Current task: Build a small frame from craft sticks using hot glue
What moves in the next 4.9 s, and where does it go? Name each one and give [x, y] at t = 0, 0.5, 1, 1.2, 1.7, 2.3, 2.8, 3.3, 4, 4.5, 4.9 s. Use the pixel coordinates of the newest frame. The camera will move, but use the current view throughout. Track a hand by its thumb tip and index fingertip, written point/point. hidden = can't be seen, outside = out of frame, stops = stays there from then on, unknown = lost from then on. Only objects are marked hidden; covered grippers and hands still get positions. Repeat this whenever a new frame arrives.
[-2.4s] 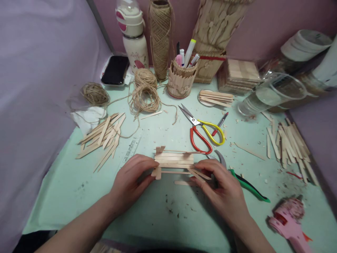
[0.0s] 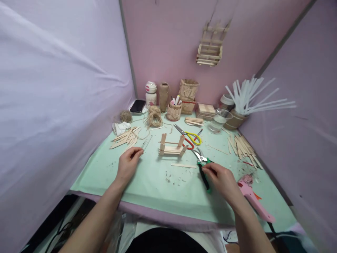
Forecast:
left hand: [142, 151]/[142, 152] [152, 154]/[152, 158] [155, 154]/[152, 147] [159, 153]/[158, 143] [158, 152]/[160, 150] [137, 150]/[138, 152] [187, 210]/[196, 206] [165, 156]/[160, 128] [165, 152]/[164, 134] [160, 139]/[163, 132] [162, 142]/[164, 143]
right hand: [204, 166]/[203, 171] [205, 201]/[219, 219] [187, 200]/[189, 208] [194, 180]/[192, 185] [190, 165]/[194, 174] [197, 169]/[200, 178] [199, 180]/[201, 190] [182, 158]/[184, 134] [178, 153]/[180, 134] [185, 151]/[181, 137] [181, 145]/[180, 146]

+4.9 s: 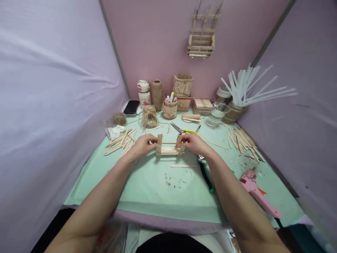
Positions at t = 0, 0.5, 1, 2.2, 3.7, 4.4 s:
pink hot glue gun: [257, 193] [257, 193] [257, 193] [257, 193] hidden [207, 160]
left hand: [159, 144]/[161, 144] [157, 144]/[161, 147] [155, 157]/[157, 150] [159, 153]/[160, 156] [181, 157]/[178, 132] [179, 155]/[182, 135]
right hand: [179, 145]/[178, 146] [178, 145]/[178, 147] [188, 155]/[185, 151] [182, 152]/[182, 156] unknown

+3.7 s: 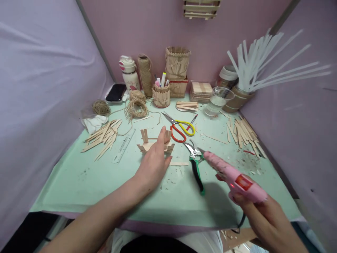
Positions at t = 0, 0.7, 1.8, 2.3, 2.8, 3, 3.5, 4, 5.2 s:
pink hot glue gun: hidden [199, 167] [197, 165] [197, 164] [197, 165] [198, 163] [198, 159] [201, 162] [255, 181]
left hand: [168, 157]/[165, 127] [167, 153]/[172, 129] [167, 152]/[173, 130] [168, 152]/[173, 131] [167, 152]/[173, 130] stops

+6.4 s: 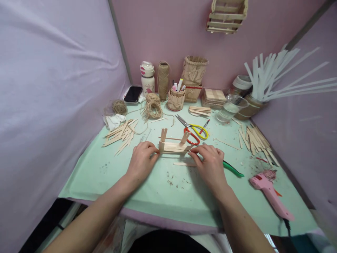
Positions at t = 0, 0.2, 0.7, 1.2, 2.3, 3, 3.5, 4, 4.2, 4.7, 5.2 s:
pink hot glue gun: [269, 191] [269, 191] [269, 191] [269, 191] [269, 191] [269, 191] [269, 191] [269, 191] [269, 191] [285, 201] [194, 205]
left hand: [157, 153]/[159, 154] [157, 151]/[159, 153] [156, 148]/[158, 149] [156, 149]/[160, 147] [157, 149]/[161, 148] [161, 151]/[163, 152] [161, 152]/[163, 153] [161, 151]/[163, 153] stops
right hand: [191, 150]/[191, 154] [191, 150]/[191, 154] [188, 151]/[188, 153] [189, 151]/[189, 155] [189, 152]/[189, 152] [187, 150]/[184, 152] [187, 150]/[184, 152] [232, 167]/[233, 157] [263, 185]/[271, 181] [265, 187]/[273, 196] [203, 202]/[193, 191]

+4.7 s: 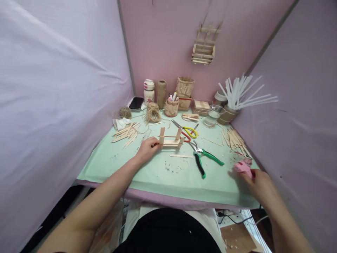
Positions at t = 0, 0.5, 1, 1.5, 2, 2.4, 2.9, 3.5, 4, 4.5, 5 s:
pink hot glue gun: [244, 169] [181, 156] [157, 144] [156, 145] [157, 146] [155, 146] [156, 146] [156, 146] [155, 148] [158, 150] [179, 153]
right hand: [237, 168]/[244, 175] [189, 167]/[184, 166] [173, 155]/[174, 160] [172, 154]/[174, 158] [172, 154]/[173, 154] [171, 154]/[173, 157] [171, 154]/[173, 158] [172, 154]/[173, 156] [170, 157]/[173, 159] [174, 160]/[176, 160] [195, 165]/[196, 164]

